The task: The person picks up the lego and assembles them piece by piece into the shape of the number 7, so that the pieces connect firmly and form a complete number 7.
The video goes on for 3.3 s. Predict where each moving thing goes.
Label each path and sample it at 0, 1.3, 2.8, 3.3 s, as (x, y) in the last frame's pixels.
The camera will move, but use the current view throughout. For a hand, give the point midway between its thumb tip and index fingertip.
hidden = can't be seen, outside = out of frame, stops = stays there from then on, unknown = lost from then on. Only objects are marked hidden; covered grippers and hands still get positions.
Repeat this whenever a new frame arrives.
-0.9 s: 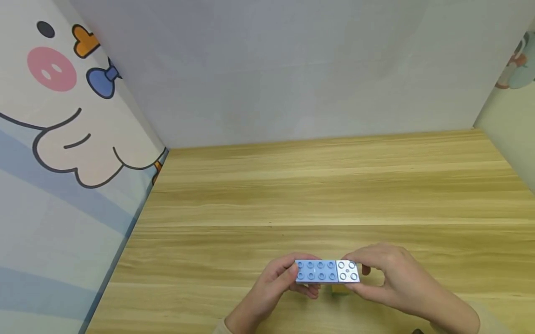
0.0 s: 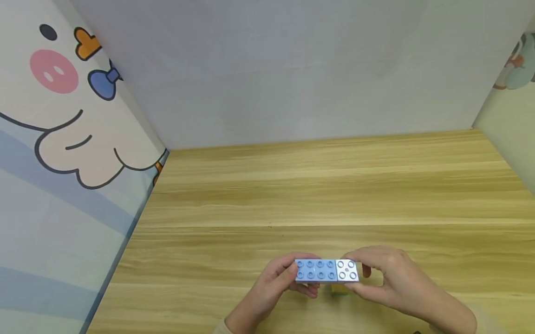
multicolored lego number 7 assembly: (327, 275) (326, 277) (329, 236) hidden
small light blue square lego brick: (347, 270) (346, 272) (335, 217) hidden
left hand: (303, 256) (300, 270) (293, 217) unknown
right hand: (335, 270) (339, 274) (334, 226) unknown

